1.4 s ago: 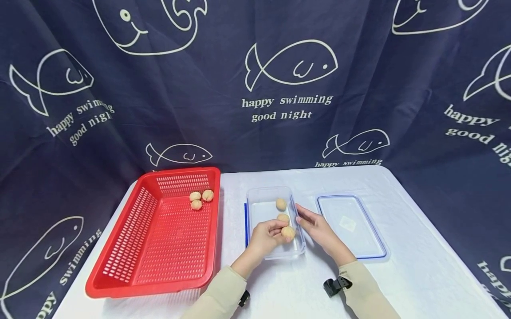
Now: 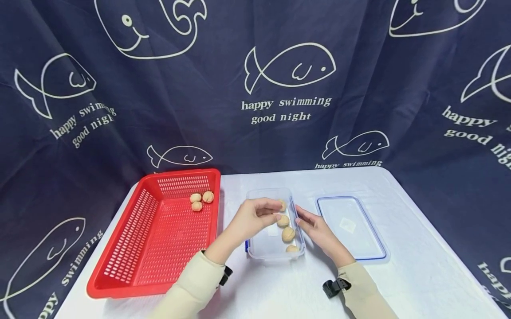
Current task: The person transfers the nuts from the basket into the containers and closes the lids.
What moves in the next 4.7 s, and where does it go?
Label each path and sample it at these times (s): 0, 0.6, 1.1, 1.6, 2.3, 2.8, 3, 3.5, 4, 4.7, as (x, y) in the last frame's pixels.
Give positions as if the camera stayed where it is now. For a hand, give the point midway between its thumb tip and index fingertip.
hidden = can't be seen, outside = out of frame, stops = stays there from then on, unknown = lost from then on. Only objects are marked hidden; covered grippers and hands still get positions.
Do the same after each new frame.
tan walnut: (196, 198) (196, 198) (196, 198) (196, 198) (196, 197) (197, 198) (198, 198) (196, 198) (194, 192) (199, 182)
left hand: (285, 213) (236, 182) (209, 184) (197, 192) (197, 198) (200, 200) (199, 201) (197, 200) (196, 195) (200, 183)

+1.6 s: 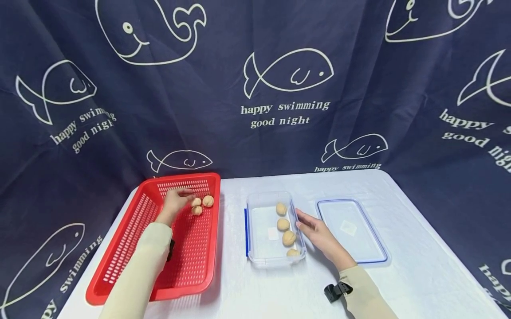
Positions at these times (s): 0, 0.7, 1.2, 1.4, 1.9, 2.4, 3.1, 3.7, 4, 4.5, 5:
tan walnut: (196, 202) (196, 201) (197, 202) (198, 202) (196, 202) (194, 196) (199, 186) (216, 181) (227, 181) (246, 182) (269, 196)
left hand: (197, 196) (197, 202) (200, 204) (199, 205) (197, 203) (196, 199) (200, 187) (218, 182) (229, 183) (249, 185) (272, 200)

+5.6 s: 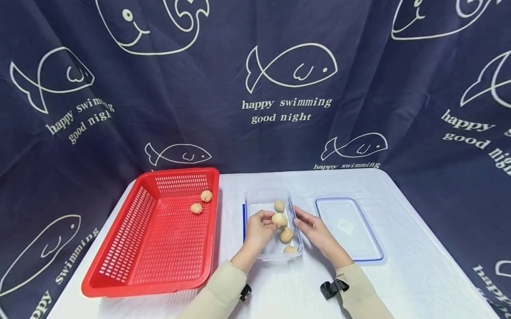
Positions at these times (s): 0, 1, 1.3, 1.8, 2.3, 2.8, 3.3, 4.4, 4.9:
tan walnut: (279, 220) (275, 230) stops
left hand: (282, 223) (277, 229) (278, 223) (287, 191) (256, 161) (216, 162) (200, 182) (202, 210) (203, 204)

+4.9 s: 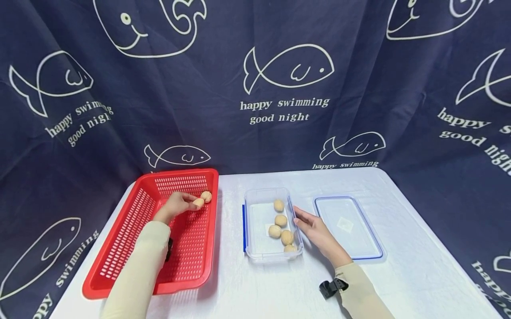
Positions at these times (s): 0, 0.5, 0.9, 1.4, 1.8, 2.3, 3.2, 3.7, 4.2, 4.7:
tan walnut: (198, 203) (204, 193) (208, 187) (221, 180) (240, 182) (270, 201) (276, 239) (277, 245) stops
left hand: (202, 205) (207, 195) (210, 188) (224, 181) (245, 185) (274, 204) (280, 240) (278, 241) (278, 237) (274, 212)

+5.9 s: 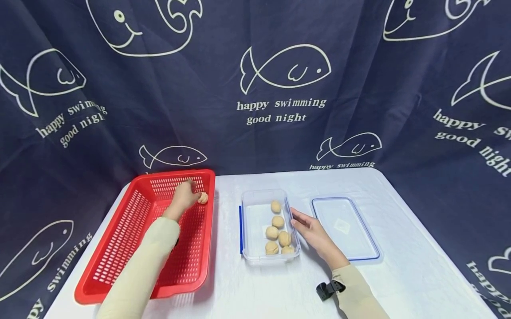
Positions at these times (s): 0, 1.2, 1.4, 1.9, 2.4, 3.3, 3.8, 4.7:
tan walnut: (203, 198) (203, 196) (202, 195) (198, 187) (205, 180) (243, 172) (263, 182) (266, 212)
left hand: (202, 191) (207, 199) (205, 198) (201, 188) (209, 180) (248, 174) (268, 183) (271, 212)

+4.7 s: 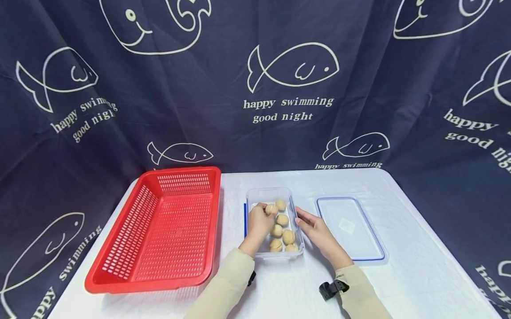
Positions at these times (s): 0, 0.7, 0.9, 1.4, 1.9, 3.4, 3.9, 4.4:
clear lid with blue rim: (350, 228) (350, 228) (350, 228) (350, 228) (350, 228) (350, 229) (351, 225) (345, 213)
left hand: (276, 211) (274, 214) (272, 213) (277, 212) (312, 212) (338, 240) (339, 235) (336, 227)

